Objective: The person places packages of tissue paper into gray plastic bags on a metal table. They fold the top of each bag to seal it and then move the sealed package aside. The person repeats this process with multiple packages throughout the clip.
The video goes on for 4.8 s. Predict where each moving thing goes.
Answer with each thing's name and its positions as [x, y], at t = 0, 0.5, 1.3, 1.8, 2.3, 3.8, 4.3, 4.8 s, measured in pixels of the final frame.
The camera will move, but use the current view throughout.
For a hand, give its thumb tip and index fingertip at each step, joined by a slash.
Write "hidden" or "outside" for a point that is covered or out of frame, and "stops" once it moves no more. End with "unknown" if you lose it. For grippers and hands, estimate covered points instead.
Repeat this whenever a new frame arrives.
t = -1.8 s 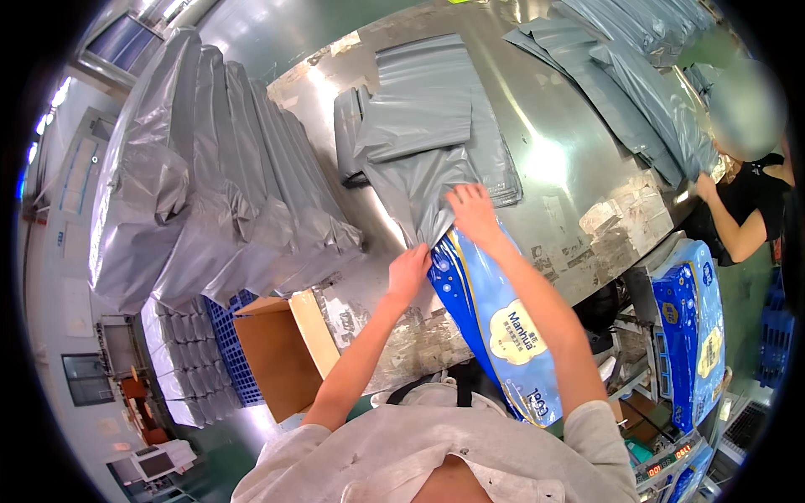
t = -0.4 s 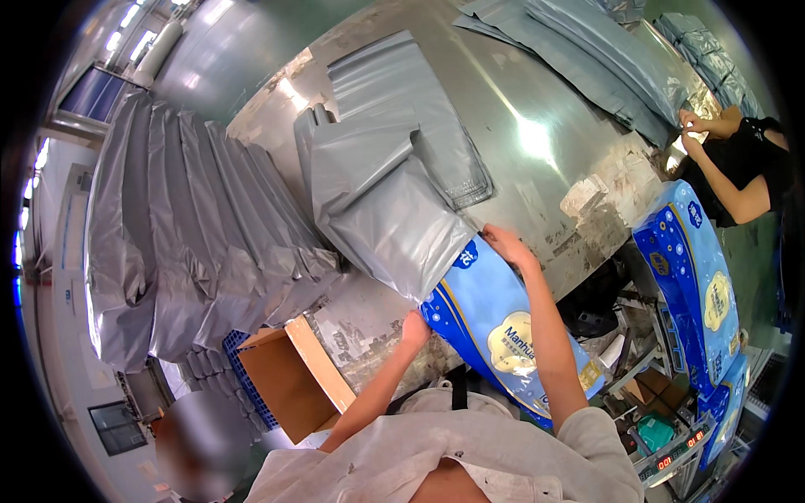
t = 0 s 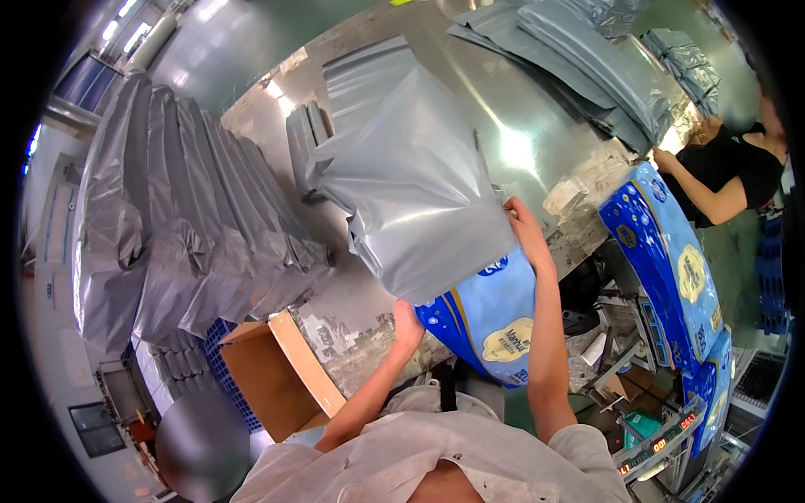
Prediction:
blue tissue paper package: [484, 317] [482, 345] [447, 306] hidden hidden hidden hidden hidden
gray plastic mailer bag: [415, 195] [465, 94] [449, 119] [456, 186] [458, 147] [421, 194] [429, 197] [418, 202]
left hand: [423, 304]/[422, 290] [365, 279]/[363, 250] [377, 281]/[380, 272] [412, 273]/[405, 262] [405, 303]/[406, 298] [401, 318]/[400, 320] [435, 331]/[434, 332] [501, 308]/[495, 296]
right hand: [510, 214]/[505, 213] [619, 177]/[611, 158] [503, 271]/[496, 258] [496, 278]/[497, 272] [504, 291]/[503, 286] [468, 301]/[475, 285] [505, 294]/[508, 293] [506, 299]/[503, 303]

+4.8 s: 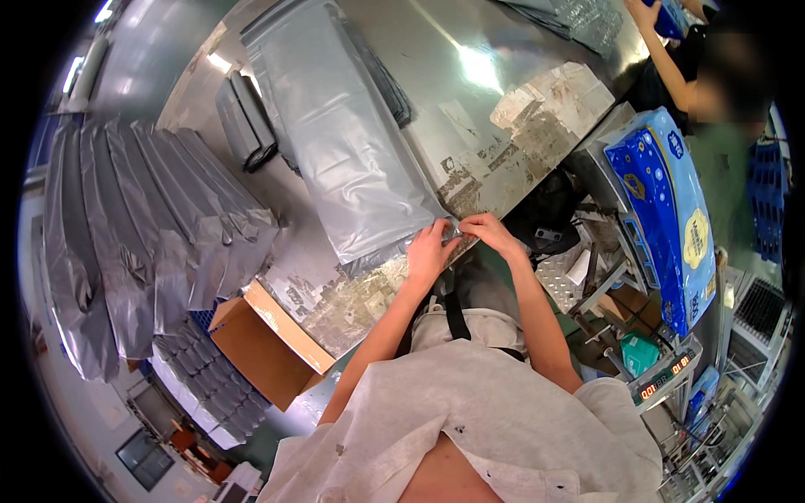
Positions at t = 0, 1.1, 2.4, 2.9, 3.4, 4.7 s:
gray plastic mailer bag: [346, 145] [345, 140] [349, 129] [347, 124] [335, 131] [359, 136]
left hand: [456, 238]/[447, 227] [454, 232]/[451, 230] [459, 232]/[452, 230] [449, 230]/[444, 232] [433, 238]/[433, 243] [281, 359]/[288, 364]
right hand: [463, 227]/[460, 232] [464, 228]/[463, 230] [463, 223]/[460, 232] [444, 221]/[448, 221] [452, 215]/[452, 217] [471, 225]/[479, 213]

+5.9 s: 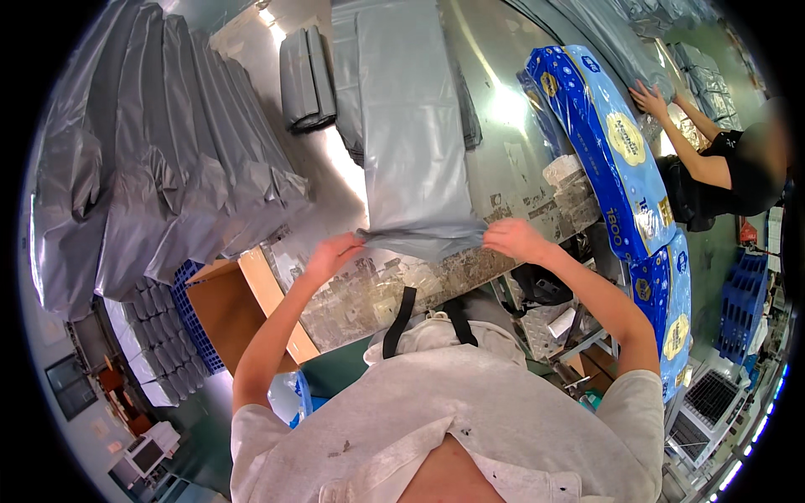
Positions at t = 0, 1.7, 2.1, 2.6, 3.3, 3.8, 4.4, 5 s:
gray plastic mailer bag: [413, 126] [413, 108] [398, 102] [395, 104] hidden hidden [75, 212] [75, 212]
blue tissue paper package: [664, 314] [664, 314] [664, 314] [664, 314] [664, 314] [664, 314] [664, 314] [646, 293]
left hand: [359, 249]/[359, 243] [384, 233]/[365, 217] [373, 187]/[372, 184] [360, 172]/[357, 144] unknown
right hand: [491, 245]/[491, 239] [474, 218]/[489, 200] [457, 179]/[453, 172] [474, 178]/[470, 145] unknown

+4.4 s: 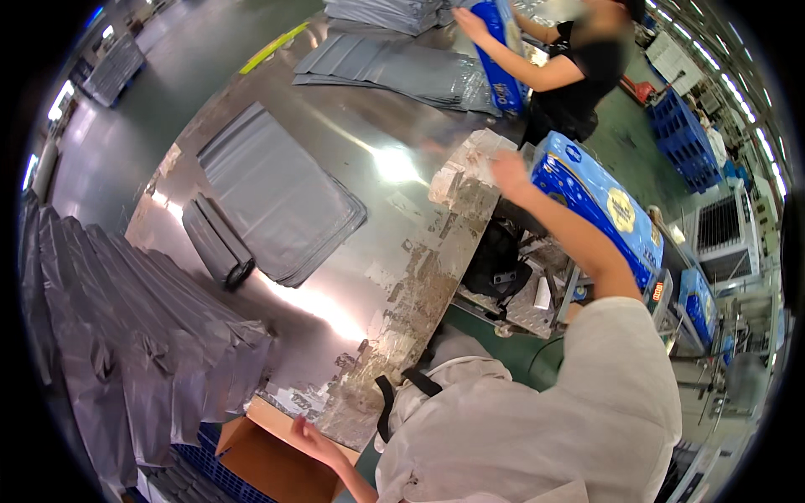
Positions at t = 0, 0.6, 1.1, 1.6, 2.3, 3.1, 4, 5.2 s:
blue tissue paper package: [600, 210] [557, 206] [354, 255] [374, 262] [333, 307] [344, 330] [351, 307] [351, 307]
gray plastic mailer bag: [279, 195] [279, 195] [279, 195] [279, 195] [279, 195] [279, 195] [279, 195] [263, 191]
left hand: [303, 426]/[295, 420] [383, 351]/[376, 342] [313, 274]/[326, 259] [387, 302]/[374, 298] [332, 346]/[320, 336] [391, 423]/[386, 424] [367, 404]/[363, 395] [263, 272]/[258, 255]
right hand: [489, 174]/[488, 170] [509, 207]/[510, 206] [266, 222]/[267, 212] [423, 222]/[424, 233] [403, 306]/[398, 287] [455, 372]/[460, 370] [458, 333]/[450, 326] [332, 210]/[327, 206]

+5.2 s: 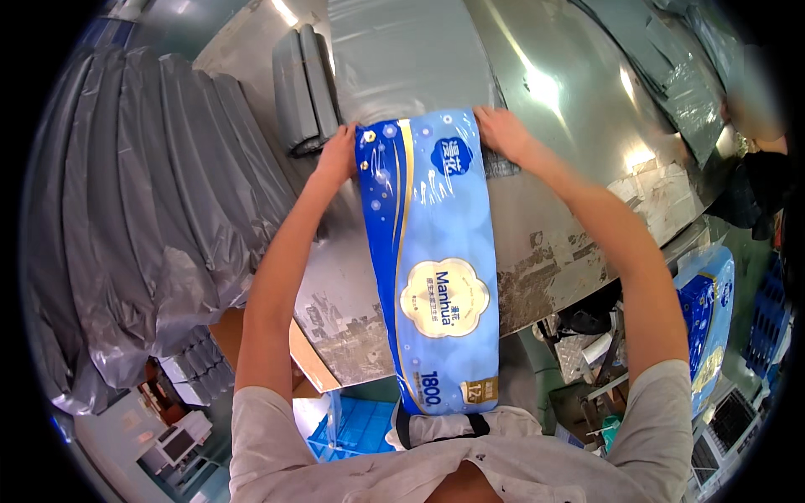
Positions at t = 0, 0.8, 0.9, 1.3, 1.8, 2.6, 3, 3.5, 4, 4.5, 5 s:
blue tissue paper package: [430, 264] [430, 264] [430, 264] [430, 264] [430, 264] [430, 264] [430, 264] [451, 332] [435, 328] hidden hidden
gray plastic mailer bag: [405, 60] [401, 47] [400, 50] [398, 54] [392, 47] [406, 85] [431, 155] [429, 169] [422, 173] [415, 150] [428, 156]
left hand: [356, 154]/[361, 131] [351, 119]/[348, 122] [352, 125]/[347, 127] [366, 151]/[358, 143] [365, 148]/[365, 142] [373, 214]/[375, 199] [394, 300]/[391, 285] [404, 304]/[398, 291] [406, 302]/[404, 301] [406, 285]/[393, 280] [450, 321]/[445, 316]
right hand: [483, 130]/[479, 121] [491, 111]/[497, 109] [494, 110]/[499, 109] [492, 140]/[496, 129] [484, 137]/[487, 125] [508, 203]/[508, 195] [523, 289]/[523, 277] [515, 290]/[518, 284] [465, 331]/[454, 304] [459, 285]/[455, 267] [519, 275]/[523, 272]

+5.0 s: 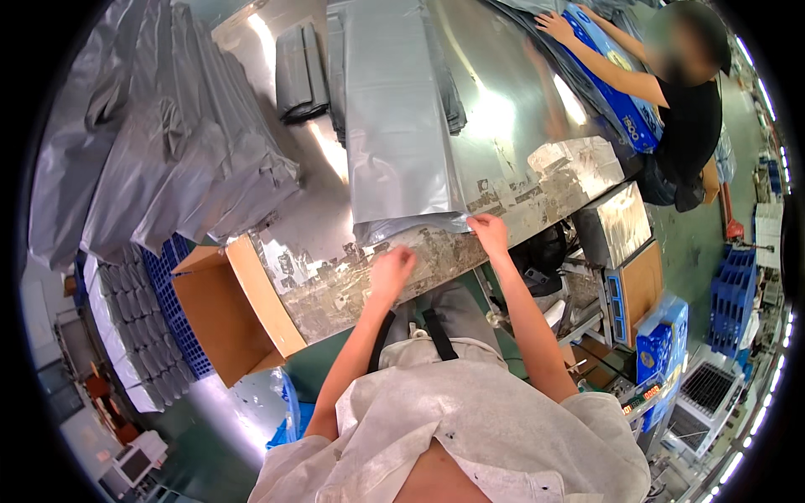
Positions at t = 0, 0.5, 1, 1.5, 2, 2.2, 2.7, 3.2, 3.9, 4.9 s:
gray plastic mailer bag: [396, 119] [391, 115] [391, 114] [386, 131] [408, 116] [405, 116] [401, 131] [391, 112] [393, 98] [391, 94]
left hand: [413, 255]/[407, 254] [463, 220]/[459, 232] [458, 229]/[460, 233] [427, 284]/[427, 288] [239, 336]/[243, 337] [286, 340]/[282, 343] [269, 337]/[263, 343] [371, 210]/[381, 199] [333, 211]/[331, 209] [334, 188]/[334, 185]
right hand: [470, 220]/[473, 220] [470, 224]/[463, 222] [469, 228]/[461, 229] [475, 221]/[477, 219] [487, 210]/[487, 213] [484, 209]/[484, 212] [489, 213]/[491, 209] [440, 211]/[425, 201] [472, 187]/[469, 184] [468, 179]/[458, 181]

